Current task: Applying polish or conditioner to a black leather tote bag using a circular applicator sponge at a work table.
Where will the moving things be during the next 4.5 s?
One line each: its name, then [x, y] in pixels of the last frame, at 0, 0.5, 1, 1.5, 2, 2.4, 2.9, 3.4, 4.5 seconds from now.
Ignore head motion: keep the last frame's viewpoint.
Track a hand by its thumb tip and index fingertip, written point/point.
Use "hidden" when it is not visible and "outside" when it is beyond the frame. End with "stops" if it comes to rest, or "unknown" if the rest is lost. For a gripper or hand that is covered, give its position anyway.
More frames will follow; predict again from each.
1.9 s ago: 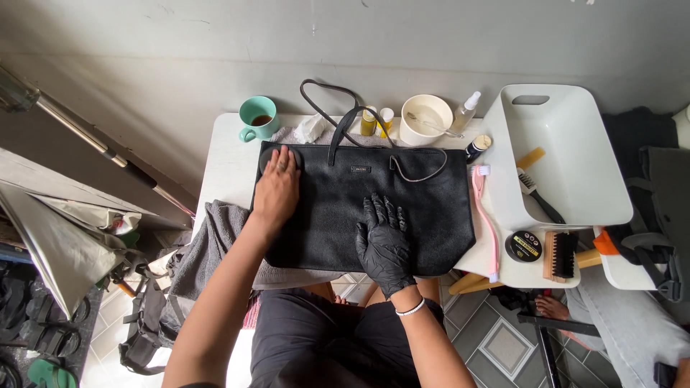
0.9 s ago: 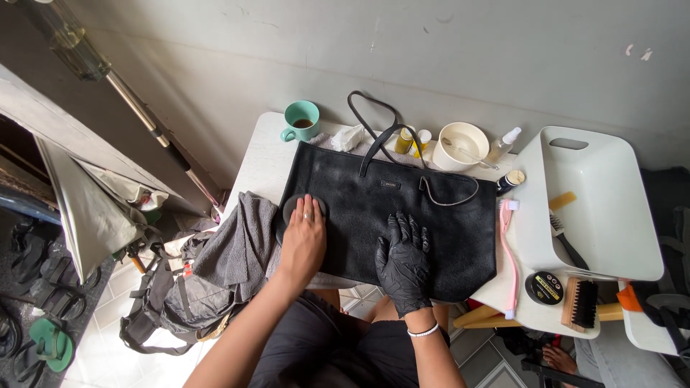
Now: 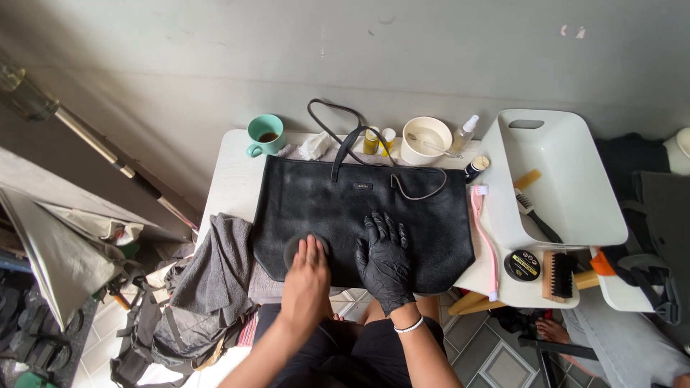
round dark applicator sponge: [306, 252] [309, 204] [317, 227] [321, 228] [308, 203] [334, 260] [336, 195] [322, 263] [283, 259]
left hand: [315, 269]/[319, 243] [326, 212]/[319, 193] [332, 240]/[333, 220] [338, 240]/[331, 218] [324, 213]/[324, 195] [343, 284]/[350, 251] [352, 209]/[349, 190] [327, 284]/[334, 252] [306, 272]/[299, 246]
right hand: [359, 241]/[364, 218] [359, 243]/[365, 217] [359, 243]/[364, 217] [358, 244]/[363, 217] [358, 245]/[363, 218] [371, 244]/[365, 220] [371, 250]/[366, 223] [368, 247]/[364, 224] [363, 248]/[361, 224]

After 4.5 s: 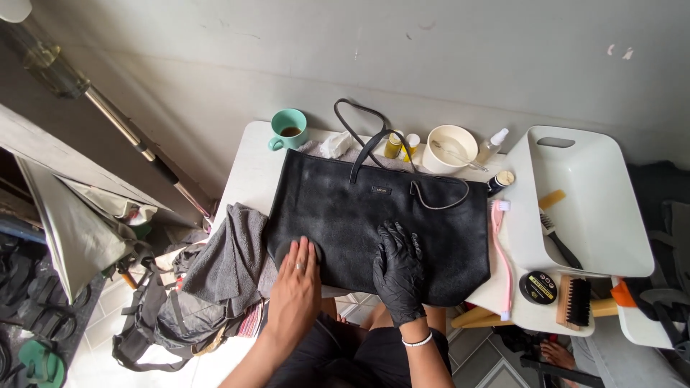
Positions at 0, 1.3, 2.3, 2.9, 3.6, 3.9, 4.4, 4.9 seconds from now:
round dark applicator sponge: [296, 257] [304, 192] [297, 209] [310, 243] [300, 184] [307, 233] [293, 207] [330, 236]
left hand: [318, 272]/[313, 245] [324, 203]/[316, 182] [319, 219]/[312, 198] [330, 258]/[326, 231] [316, 193]/[311, 174] [322, 244]/[317, 218] [311, 219]/[306, 195] [342, 257]/[347, 232]

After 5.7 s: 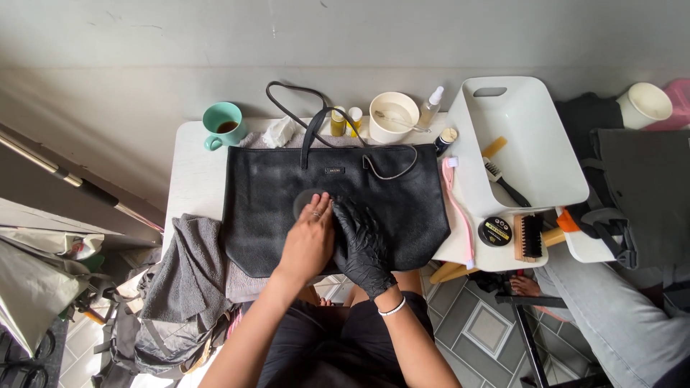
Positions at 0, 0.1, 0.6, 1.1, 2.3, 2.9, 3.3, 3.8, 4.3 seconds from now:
round dark applicator sponge: [314, 206] [325, 213] [366, 228] [342, 199] [420, 177] [359, 245] [402, 211] [293, 228] [338, 286]
left hand: [329, 228]/[331, 201] [333, 235]/[335, 201] [277, 235]/[280, 220] [270, 243]/[267, 224] [300, 247]/[272, 218] [298, 245]/[271, 217] [296, 246]/[270, 223] [296, 262]/[268, 218] [336, 297]/[328, 263]
right hand: [331, 241]/[335, 204] [332, 244]/[333, 206] [360, 256]/[362, 230] [315, 205]/[329, 198] [401, 177]/[411, 168] [343, 252]/[351, 237] [377, 214]/[382, 210] [277, 232]/[285, 230] [356, 289]/[347, 268]

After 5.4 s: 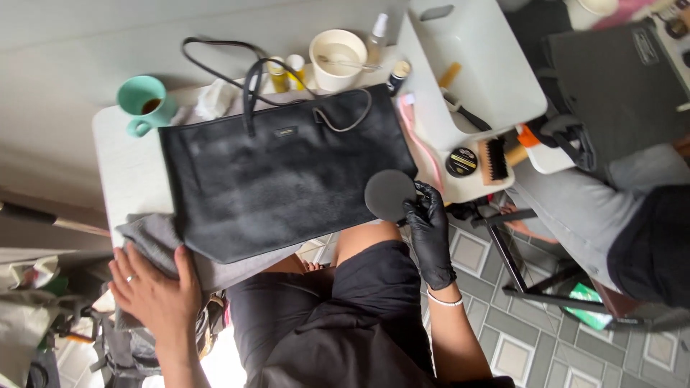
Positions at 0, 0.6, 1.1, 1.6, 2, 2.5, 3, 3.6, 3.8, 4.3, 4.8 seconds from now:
round dark applicator sponge: [390, 195] [421, 182] [309, 194] [246, 224] [116, 177] [128, 186] stops
round black polish tin: [461, 162] [461, 162] [461, 162] [461, 160] [459, 157] [333, 165] [124, 180] stops
crumpled white tissue: [216, 98] [216, 98] [216, 98] [216, 98] [216, 98] [216, 98] [216, 98] [216, 98] [216, 98] [204, 100] [292, 207]
left hand: [182, 249]/[127, 246] [176, 247]/[133, 246] [214, 243]/[163, 233] [232, 231]/[216, 210] [100, 186]/[84, 174] [116, 226]/[73, 219] [145, 247]/[102, 228] [145, 244]/[99, 229] [164, 217]/[115, 197] [216, 110]/[205, 101] [279, 203]/[276, 178]
right hand: [406, 204]/[413, 185] [438, 194]/[452, 176] [327, 203]/[335, 176] [455, 171]/[471, 148] [451, 160]/[461, 148] [313, 173]/[321, 143] [127, 201]/[108, 167] [273, 220]/[268, 204] [318, 217]/[316, 200] [321, 223]/[323, 205] [304, 226]/[309, 205]

